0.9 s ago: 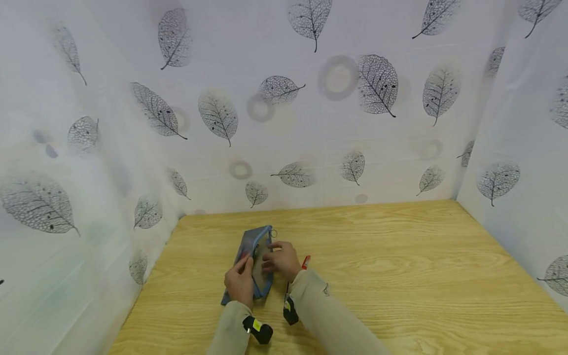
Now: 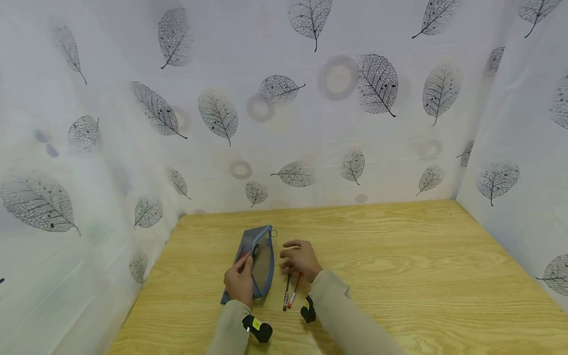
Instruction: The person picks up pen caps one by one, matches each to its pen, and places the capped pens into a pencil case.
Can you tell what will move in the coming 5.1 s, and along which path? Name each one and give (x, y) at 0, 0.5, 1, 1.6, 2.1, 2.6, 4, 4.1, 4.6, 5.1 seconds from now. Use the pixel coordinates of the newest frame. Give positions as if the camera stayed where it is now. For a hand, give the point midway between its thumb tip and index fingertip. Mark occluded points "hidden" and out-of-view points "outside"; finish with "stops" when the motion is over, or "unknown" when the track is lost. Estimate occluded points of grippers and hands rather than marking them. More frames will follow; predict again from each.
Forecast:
red pen: (297, 282) (297, 282) (299, 281) (306, 283) (307, 282) (304, 275) (276, 263) (274, 260) (263, 259) (254, 261)
right hand: (282, 250) (303, 256) (305, 263) (304, 271) (305, 265) (305, 258) (279, 246) (276, 244) (265, 247) (268, 249)

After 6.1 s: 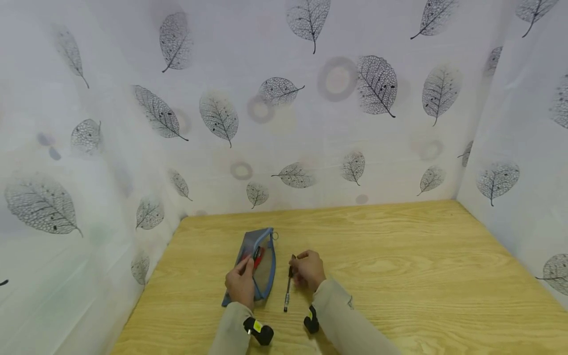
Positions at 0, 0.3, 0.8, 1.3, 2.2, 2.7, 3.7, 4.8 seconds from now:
black pen: (289, 283) (289, 283) (295, 284) (295, 284) (294, 278) (285, 270) (261, 264) hidden
right hand: (293, 261) (294, 265) (291, 271) (291, 270) (293, 263) (284, 258) (264, 255) (282, 253)

